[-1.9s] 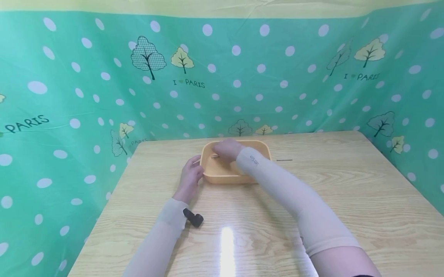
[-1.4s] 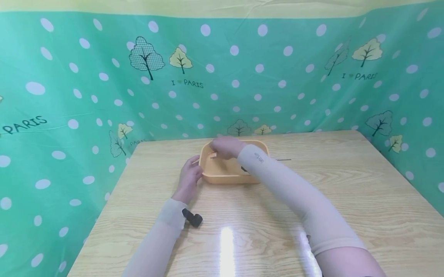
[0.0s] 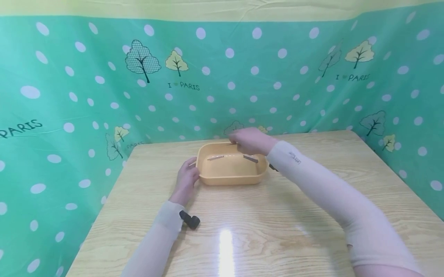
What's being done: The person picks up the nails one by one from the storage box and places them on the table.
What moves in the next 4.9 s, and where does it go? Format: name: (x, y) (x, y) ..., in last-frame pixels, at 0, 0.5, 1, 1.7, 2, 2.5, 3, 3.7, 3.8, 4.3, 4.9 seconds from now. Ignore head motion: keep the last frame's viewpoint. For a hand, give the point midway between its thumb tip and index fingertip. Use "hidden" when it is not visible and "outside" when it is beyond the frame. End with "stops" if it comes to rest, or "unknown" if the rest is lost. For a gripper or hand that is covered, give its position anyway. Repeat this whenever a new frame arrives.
thin dark metal nail: (235, 144) (248, 145) (259, 147) (273, 150) (278, 155) (280, 161) stops
right hand: (236, 146) (249, 146) (260, 148) (276, 152) (279, 155) (279, 163) (281, 164) (279, 164) (279, 164) (276, 162) (270, 153)

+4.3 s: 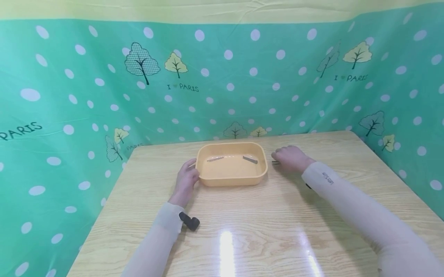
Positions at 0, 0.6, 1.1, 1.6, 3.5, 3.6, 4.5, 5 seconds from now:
right hand: (276, 162) (270, 154) (261, 150) (249, 148) (206, 159) (206, 160) unknown

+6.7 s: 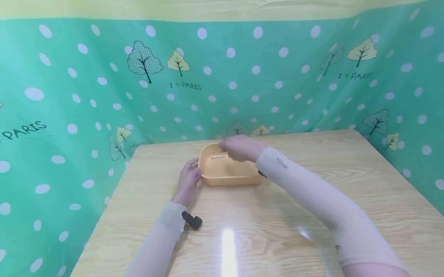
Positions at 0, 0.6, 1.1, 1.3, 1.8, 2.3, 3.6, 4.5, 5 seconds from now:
thin dark metal nail: (228, 152) (241, 152) (256, 153) (262, 154) (272, 157) (282, 159) (283, 160) (282, 161) hidden
right hand: (226, 153) (239, 153) (252, 156) (261, 156) (271, 157) (281, 160) (280, 166) (280, 167) (276, 161)

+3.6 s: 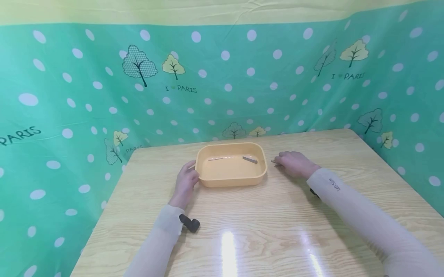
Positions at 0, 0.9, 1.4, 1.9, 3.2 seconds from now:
right hand: (276, 167) (276, 167) (272, 162) (263, 153) (237, 150)

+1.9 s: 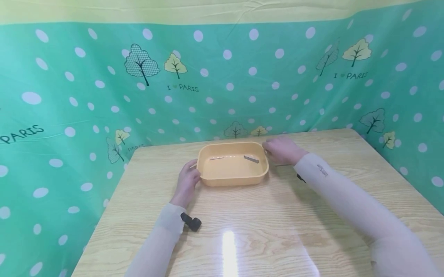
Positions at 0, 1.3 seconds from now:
right hand: (265, 153) (238, 150)

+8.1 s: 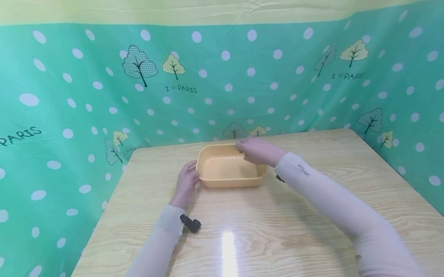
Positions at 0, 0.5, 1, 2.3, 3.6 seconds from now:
thin dark metal nail: (244, 152) (254, 152) (266, 154) (279, 165) (281, 168)
right hand: (241, 156) (253, 155) (262, 156) (276, 166) (275, 170)

